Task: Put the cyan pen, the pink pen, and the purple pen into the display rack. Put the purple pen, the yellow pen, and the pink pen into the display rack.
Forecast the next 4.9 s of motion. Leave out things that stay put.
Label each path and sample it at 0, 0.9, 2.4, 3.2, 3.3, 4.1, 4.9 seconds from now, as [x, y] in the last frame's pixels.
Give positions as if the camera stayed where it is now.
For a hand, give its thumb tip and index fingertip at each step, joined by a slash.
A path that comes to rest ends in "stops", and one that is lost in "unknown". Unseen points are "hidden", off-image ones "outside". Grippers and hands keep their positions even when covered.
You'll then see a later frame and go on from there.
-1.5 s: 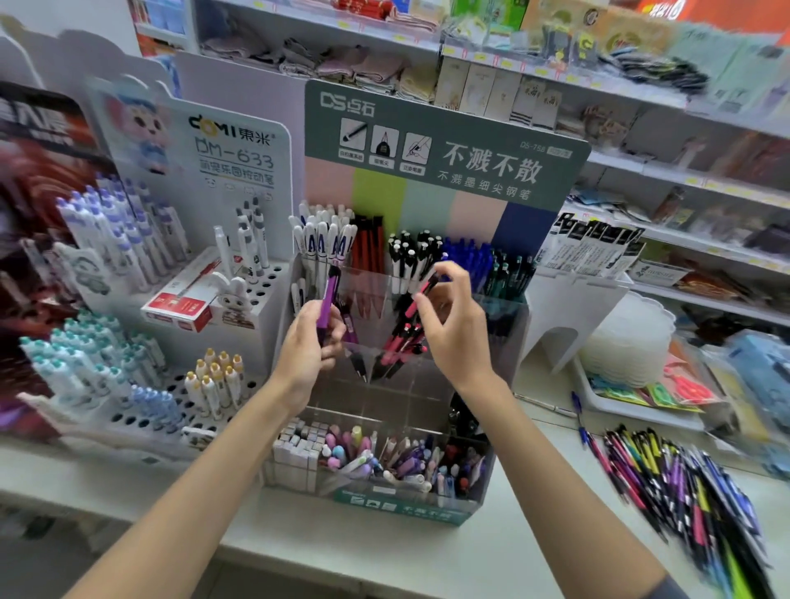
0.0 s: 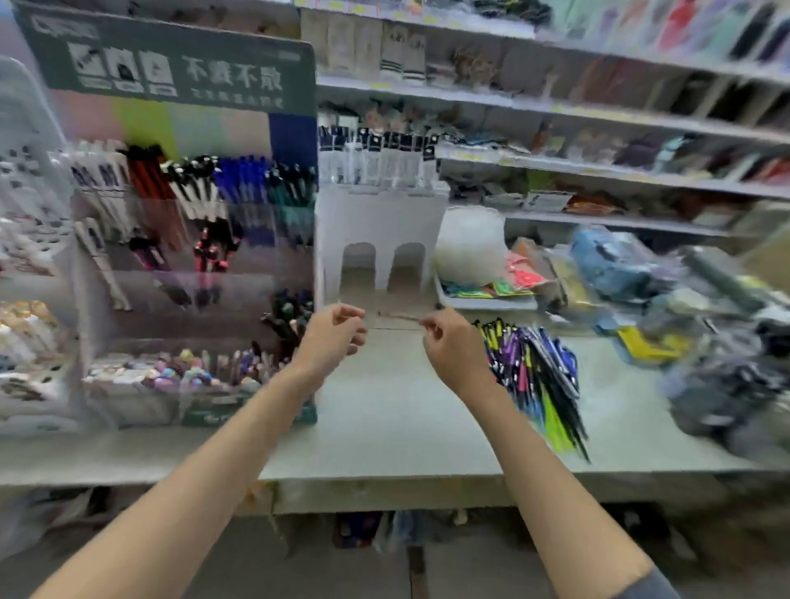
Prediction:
bunch of purple, yellow and pink pens: [496, 352] [467, 356] [468, 371] [478, 377] [477, 380] [457, 392] [472, 329]
left hand: [354, 323]/[362, 322] [506, 350]/[454, 352] [504, 372]/[496, 369] [511, 388]/[504, 383] [512, 392]/[504, 384] [489, 403]/[480, 388] [505, 336]/[497, 325]
right hand: [432, 332]/[423, 325] [545, 366]/[546, 354] [535, 361]/[530, 347] [531, 360]/[529, 343] [529, 354]/[521, 338] [498, 364]/[496, 363] [536, 321]/[533, 326]

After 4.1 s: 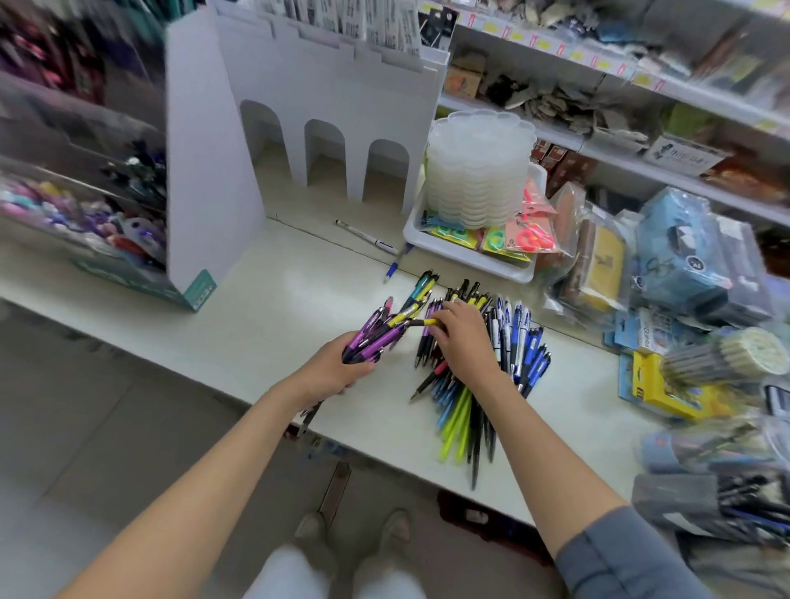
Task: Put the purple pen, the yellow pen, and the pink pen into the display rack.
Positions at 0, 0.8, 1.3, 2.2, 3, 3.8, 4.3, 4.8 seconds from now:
bunch of purple, yellow and pink pens: [373, 338] [416, 270] [454, 251] [422, 187] [380, 202] outside outside outside
left hand: [375, 364]/[379, 344] [423, 293]/[422, 276] [463, 284]/[464, 262] [453, 203]/[440, 195] [413, 244]/[414, 235] [113, 45]/[104, 8] outside outside
right hand: [430, 325]/[432, 323] [470, 288]/[467, 293] [497, 206]/[517, 195] [494, 256]/[469, 259] [353, 166]/[372, 94] outside outside outside

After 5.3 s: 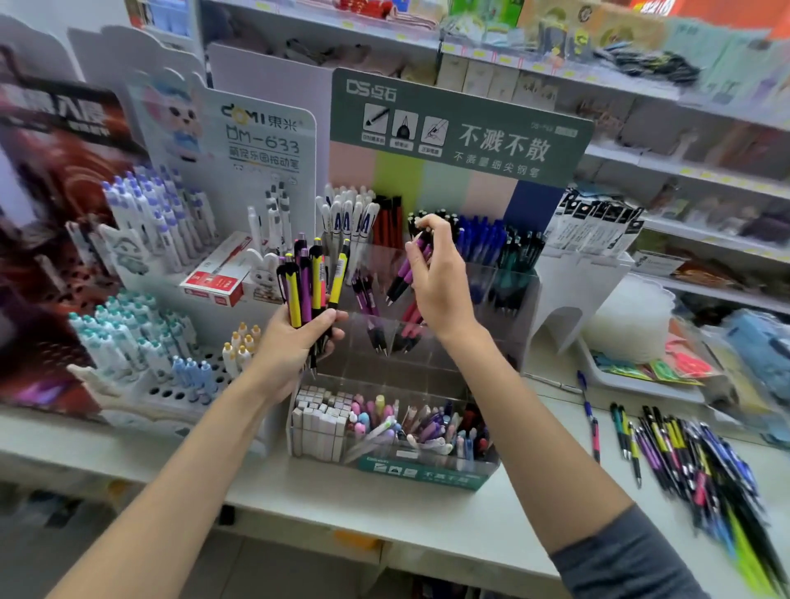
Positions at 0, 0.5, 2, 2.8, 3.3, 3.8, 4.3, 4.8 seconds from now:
bunch of purple, yellow and pink pens: [311, 290] [308, 296] [385, 295] [397, 295] [393, 294] [348, 287] [317, 288] [316, 296]
pair of purple pens: [407, 269] [365, 302] hidden hidden hidden hidden hidden hidden
pair of yellow pens: hidden hidden [514, 278] hidden hidden hidden hidden [473, 320]
purple pen: hidden hidden [383, 289] [397, 289] [404, 290] [385, 292] [395, 276] [369, 293]
small bunch of pink pens: hidden hidden hidden hidden hidden [371, 271] [334, 279] [335, 290]
left hand: [331, 314]/[331, 311] [327, 320]/[329, 312] [410, 312]/[411, 303] [425, 314]/[423, 305] [411, 304]/[414, 316] [374, 289]/[384, 285] [333, 302]/[347, 297] [335, 309]/[346, 301]
right hand: [410, 244]/[418, 225] [366, 291]/[368, 259] [521, 255]/[528, 248] [447, 267]/[460, 240] [406, 273]/[413, 248] [397, 266]/[404, 254] [404, 251]/[414, 228] [375, 273]/[377, 247]

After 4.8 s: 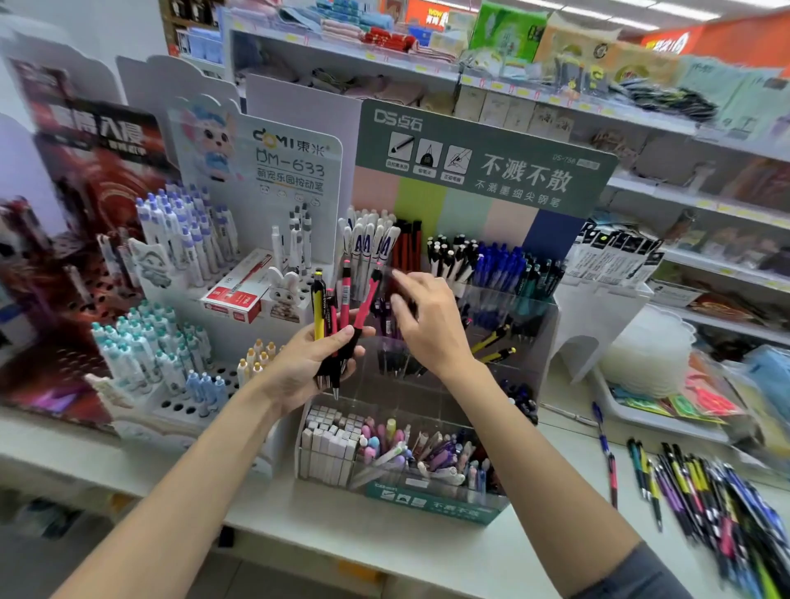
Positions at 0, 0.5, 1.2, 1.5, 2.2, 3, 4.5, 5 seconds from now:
bunch of purple, yellow and pink pens: [336, 316] [391, 327] [378, 309] [374, 309] [398, 315] [423, 334] hidden hidden
pair of yellow pens: [491, 347] [491, 347] [491, 347] [491, 347] [491, 347] hidden [471, 347] [468, 345]
small bunch of pink pens: [354, 311] [425, 334] [493, 297] [463, 313] hidden hidden [436, 331] [445, 331]
left hand: [354, 330]/[365, 322] [419, 346]/[436, 354] [401, 322]/[416, 315] [398, 321]/[413, 320] [407, 323]/[421, 334] [425, 335]/[429, 336] [437, 346]/[433, 317] [443, 321]/[436, 307]
right hand: [395, 295]/[397, 269] [415, 323]/[420, 312] [505, 280]/[517, 264] [471, 295]/[477, 278] [406, 303]/[408, 270] [433, 304]/[433, 282] [473, 335]/[478, 312] [475, 345]/[475, 328]

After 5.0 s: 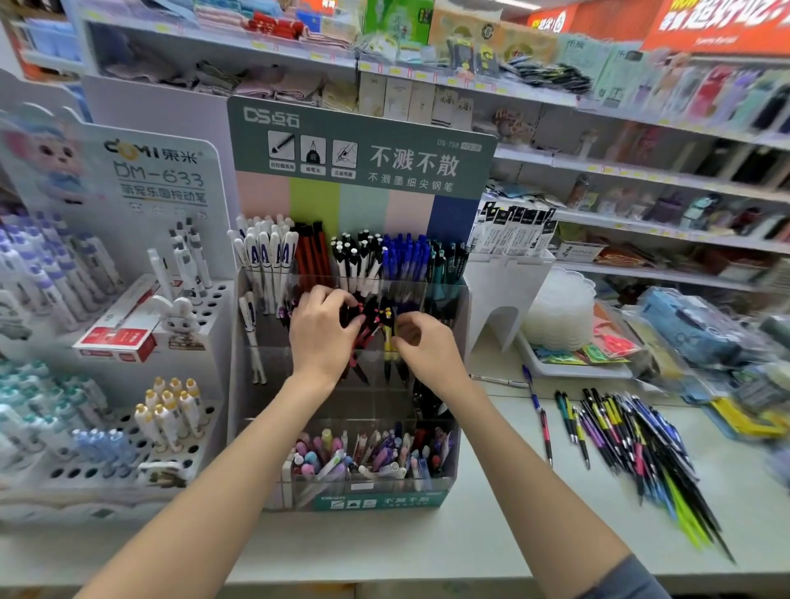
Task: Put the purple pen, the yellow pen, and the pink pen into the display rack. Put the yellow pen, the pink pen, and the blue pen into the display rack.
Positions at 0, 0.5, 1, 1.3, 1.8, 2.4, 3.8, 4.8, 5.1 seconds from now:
white pen: [497, 380] [497, 380] [497, 380] [497, 380] [503, 392] [531, 398] [566, 416] [581, 409] [579, 411]
blue pen: [531, 388] [531, 388] [531, 388] [531, 388] [531, 388] [537, 395] [570, 405] [576, 397] [576, 399]
pink pen with black grip: [546, 436] [546, 436] [546, 436] [546, 436] [546, 436] [546, 436] [574, 430] hidden hidden
left hand: [361, 320]/[352, 308] [363, 335]/[357, 326] [551, 432]/[544, 428] [550, 438]/[544, 424] [502, 394]/[498, 393] [538, 403]/[523, 404] [598, 421]/[545, 416] [599, 419]/[570, 425] [590, 429]/[579, 433]
right hand: [397, 338]/[395, 321] [420, 332]/[415, 319] [636, 440]/[624, 427] [672, 461]/[657, 449] [646, 423]/[632, 419] [644, 420]/[631, 420] [651, 420]/[638, 414] [644, 430]/[632, 411] [645, 430]/[632, 411]

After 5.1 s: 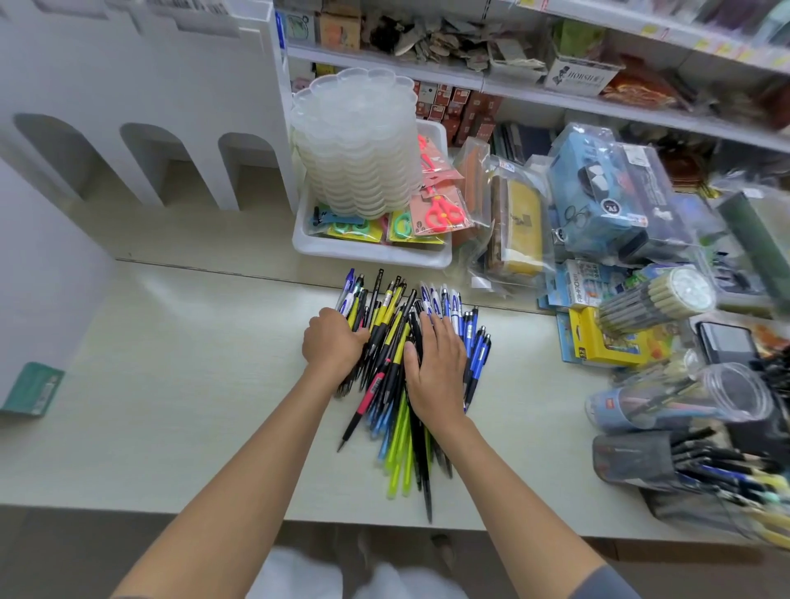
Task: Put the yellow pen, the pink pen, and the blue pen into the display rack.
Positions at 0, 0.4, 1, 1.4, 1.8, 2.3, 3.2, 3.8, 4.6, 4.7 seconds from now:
white pen: [348, 306] [353, 313] [343, 311] [271, 261] [280, 235] [88, 246] outside outside outside outside
blue pen: [346, 290] [359, 296] [348, 287] [265, 226] [294, 201] [211, 268] outside outside outside outside
pink pen with black grip: hidden hidden hidden [306, 330] [295, 264] [224, 328] outside outside outside outside
teal pen with black grip: hidden hidden hidden hidden [326, 215] hidden hidden outside outside outside
yellow pen with black grip: hidden hidden hidden [289, 260] [317, 259] [242, 313] outside outside outside outside
bunch of assorted pens: [360, 321] [361, 327] [351, 327] [300, 290] [328, 263] [261, 342] outside outside outside outside
left hand: [362, 330]/[342, 334] [361, 336]/[345, 336] [354, 339]/[338, 332] [317, 275]/[308, 274] [347, 278]/[336, 263] [295, 336]/[310, 333] outside outside outside outside
right hand: [412, 344]/[426, 314] [411, 344]/[424, 315] [411, 345]/[422, 316] [408, 321]/[417, 292] [377, 283]/[332, 280] [296, 295]/[292, 283] outside outside outside outside

